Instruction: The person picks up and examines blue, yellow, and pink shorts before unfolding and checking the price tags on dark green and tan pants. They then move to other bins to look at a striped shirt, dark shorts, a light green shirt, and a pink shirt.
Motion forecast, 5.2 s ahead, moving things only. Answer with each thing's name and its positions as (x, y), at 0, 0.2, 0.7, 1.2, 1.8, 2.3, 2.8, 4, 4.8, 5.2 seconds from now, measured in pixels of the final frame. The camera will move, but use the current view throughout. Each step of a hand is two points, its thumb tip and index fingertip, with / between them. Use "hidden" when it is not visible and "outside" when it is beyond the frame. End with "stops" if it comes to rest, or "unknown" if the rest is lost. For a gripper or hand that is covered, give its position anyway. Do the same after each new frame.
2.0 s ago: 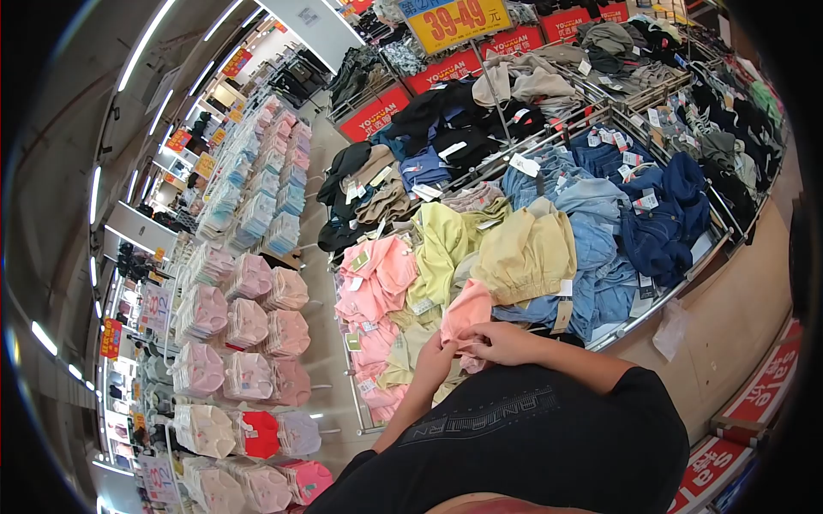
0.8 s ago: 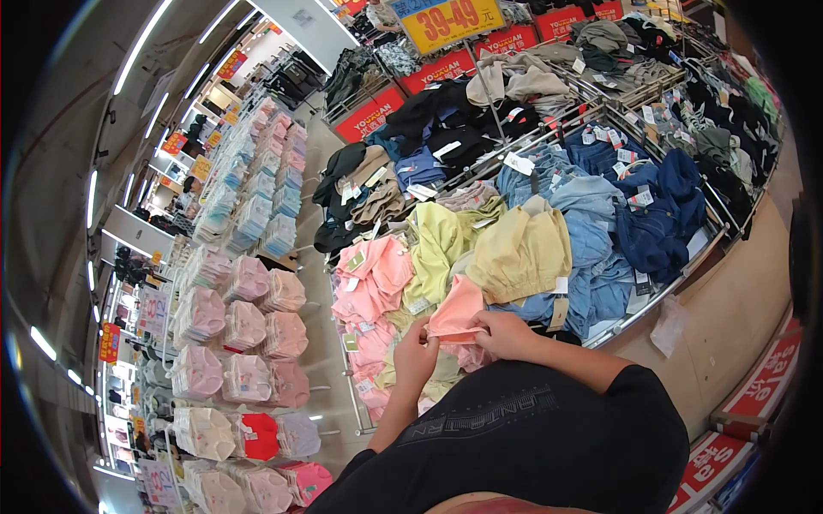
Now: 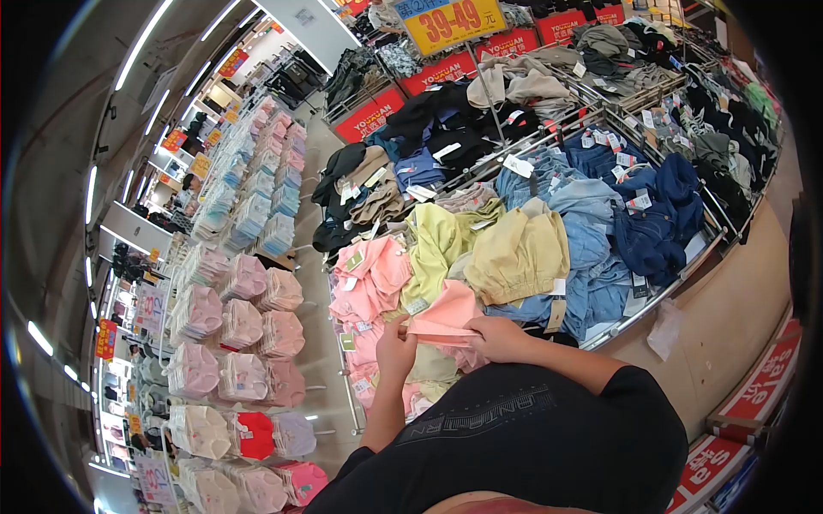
pink shorts: (447, 317) (454, 316) (458, 320) (460, 329) (456, 337) (466, 322) (469, 323) (465, 319) stops
left hand: (412, 329)/(407, 317) (431, 335)/(428, 321) (436, 341)/(441, 322) (461, 351)/(471, 337) (438, 336)/(444, 326) (461, 339)/(463, 322) (455, 343)/(460, 327) (445, 337)/(446, 326) (433, 336)/(434, 323) (441, 338)/(444, 325)
right hand: (473, 340)/(467, 332) (473, 339)/(466, 329) (469, 334)/(465, 309) (478, 342)/(469, 329) (466, 346)/(460, 318) (472, 352)/(460, 328) (485, 331)/(476, 318) (489, 329)/(476, 316) (483, 334)/(468, 319) (483, 339)/(462, 319)

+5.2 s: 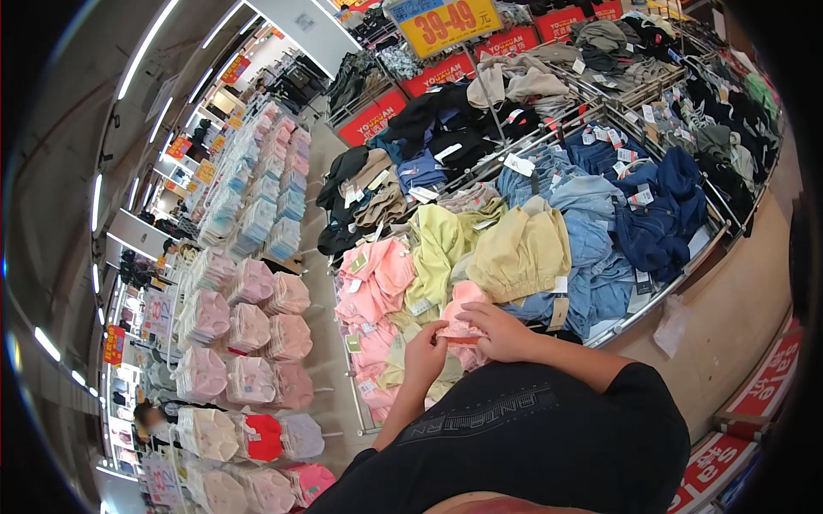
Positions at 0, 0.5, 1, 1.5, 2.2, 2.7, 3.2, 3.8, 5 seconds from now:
pink shorts: (463, 316) (468, 319) (468, 318) (460, 321) (466, 342) (437, 321) (454, 320) (463, 323) (468, 317)
left hand: (442, 337)/(445, 324) (469, 346)/(471, 335) (451, 341)/(452, 329) (438, 339)/(438, 328) (459, 352)/(465, 345) (397, 325)/(404, 303) (442, 333)/(443, 326) (471, 353)/(472, 342) (458, 339)/(456, 325)
right hand: (483, 338)/(462, 318) (484, 337)/(467, 314) (491, 330)/(468, 319) (483, 337)/(466, 328) (475, 354)/(465, 338) (477, 346)/(472, 341) (470, 332)/(472, 307) (481, 315)/(481, 300) (476, 340)/(470, 321)

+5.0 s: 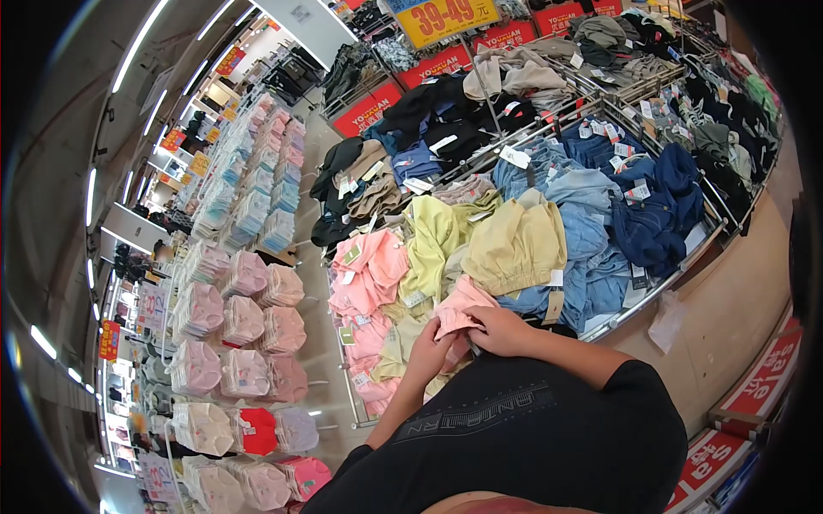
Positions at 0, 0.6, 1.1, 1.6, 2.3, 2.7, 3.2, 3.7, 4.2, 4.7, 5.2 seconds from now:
pink shorts: (463, 310) (459, 315) (463, 316) (451, 321) (457, 322) (459, 326) (452, 330) (462, 325) (461, 330) (458, 333) (531, 324)
pale yellow shorts: hidden hidden hidden hidden hidden hidden hidden (423, 365) (423, 365) (430, 371) (451, 356)
left hand: (453, 332)/(450, 318) (443, 330)/(435, 320) (442, 333)/(443, 320) (433, 339)/(438, 325) (443, 337)/(454, 335) (437, 334)/(436, 332) (429, 346)/(429, 342) (433, 359)/(423, 355) (435, 371)/(428, 371) (419, 343)/(427, 347) (443, 341)/(450, 342)
right hand: (471, 333)/(465, 314) (474, 334)/(462, 320) (472, 336)/(464, 322) (477, 325)/(473, 307) (481, 325)/(475, 317) (481, 327)/(474, 316) (483, 332)/(473, 323) (501, 307)/(485, 292) (486, 316)/(477, 293) (479, 320)/(470, 304) (467, 350)/(456, 322)

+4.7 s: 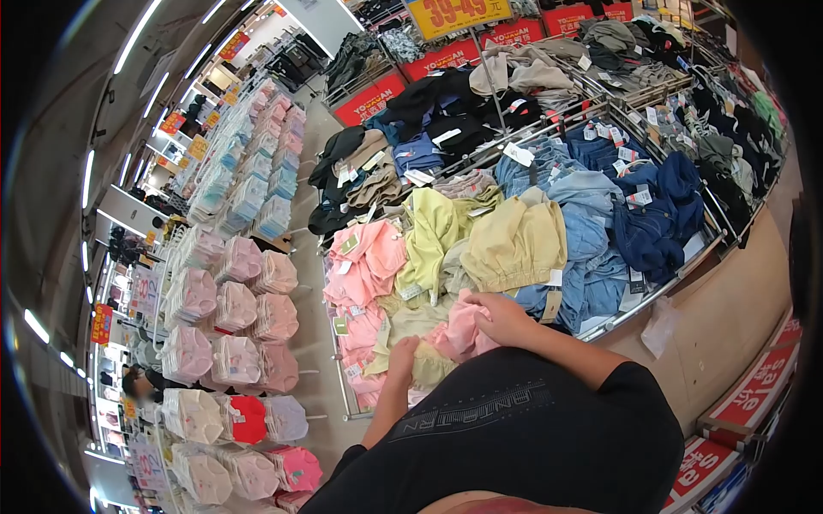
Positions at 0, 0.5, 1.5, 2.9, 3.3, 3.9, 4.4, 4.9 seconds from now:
pink shorts: (463, 330) (519, 318) stops
pale yellow shorts: (427, 366) (456, 354) (481, 289) (462, 324) (461, 325) (468, 323) (467, 319) (451, 325)
left hand: (415, 337)/(423, 341) (443, 337)/(451, 338) (466, 347)/(462, 340) (469, 345)/(460, 334) (467, 345)/(458, 334) (459, 328)/(440, 310) (459, 327)/(431, 296) (428, 339)/(425, 324)
right hand: (478, 317)/(469, 299) (466, 346)/(456, 318) (477, 307)/(468, 302) (472, 330)/(475, 303) (471, 342)/(470, 298) (483, 314)/(483, 308) (477, 337)/(479, 329) (483, 332)/(468, 330)

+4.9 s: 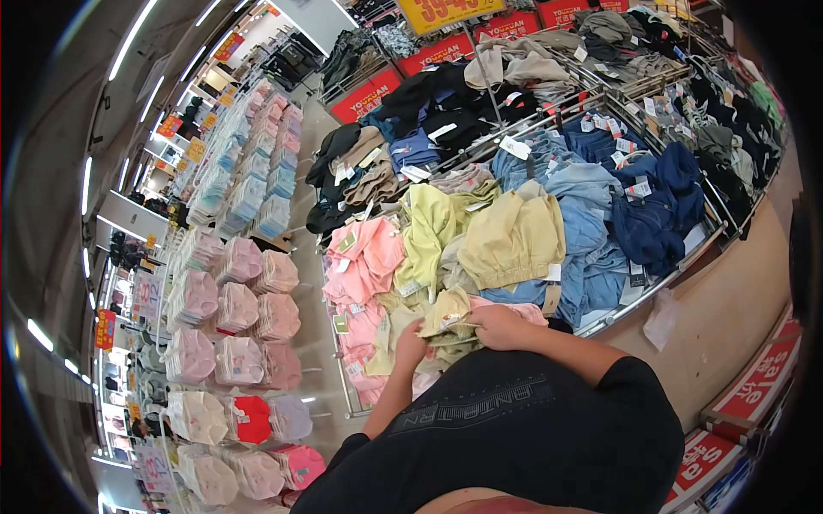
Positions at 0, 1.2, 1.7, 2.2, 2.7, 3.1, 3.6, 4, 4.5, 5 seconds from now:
pale yellow shorts: (447, 323) (421, 355) (399, 358) (422, 351) (432, 345) (442, 343) stops
pink shorts: (368, 383) (368, 383) (368, 383) (364, 385) (318, 381) (363, 367) (396, 390) (409, 394) (382, 396) (362, 389)
left hand: (427, 336)/(424, 321) (410, 370)/(412, 367) (382, 383)/(371, 377) (371, 376)/(374, 382) (350, 376)/(355, 384) (370, 393)/(376, 394) (404, 397)/(400, 380) (418, 406)/(415, 395) (379, 399)/(380, 387) (368, 408)/(372, 404)
right hand: (480, 329)/(465, 327) (446, 346)/(441, 350) (404, 372)/(407, 373) (414, 384)/(419, 381) (427, 369)/(435, 359) (400, 367)/(403, 360) (437, 373)/(434, 376) (451, 364)/(437, 368) (423, 389)/(418, 394) (377, 407)/(391, 406)

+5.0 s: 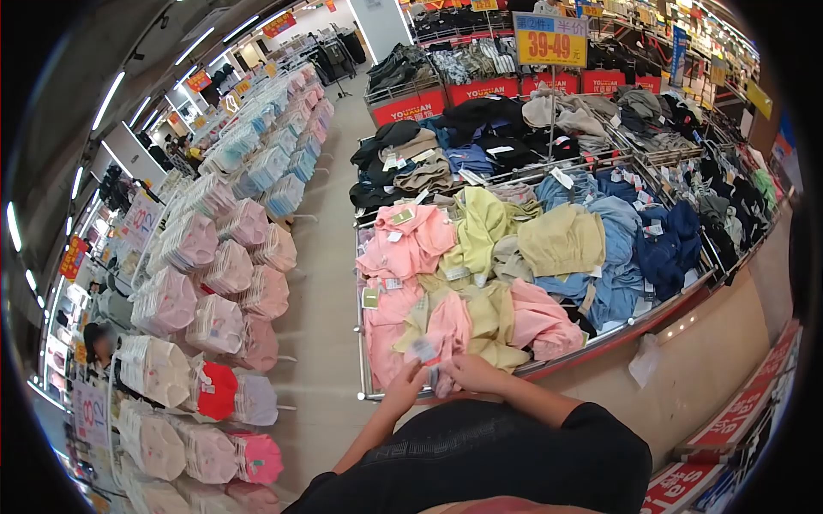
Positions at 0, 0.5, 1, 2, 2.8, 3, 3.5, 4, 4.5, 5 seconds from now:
pink shorts: (446, 337) (417, 351) (420, 347) (372, 343) (335, 307) (336, 285) (376, 225) (428, 210) (437, 245) (437, 245)
left hand: (425, 371)/(424, 371) (356, 376)/(355, 367) (355, 364)/(346, 346) (295, 317)/(302, 313) (272, 289)/(281, 285) (276, 267)/(284, 267) (294, 220)/(303, 221) (312, 197)/(320, 200) (305, 181)/(311, 184) (313, 157)/(317, 161)
right hand: (442, 369)/(450, 372) (357, 388)/(367, 389) (359, 364)/(364, 367) (302, 327)/(305, 317) (291, 249)/(295, 247) (298, 220)/(301, 218) (341, 154)/(344, 148) (359, 153)/(367, 145) (354, 160)/(361, 160) (372, 164)/(380, 168)

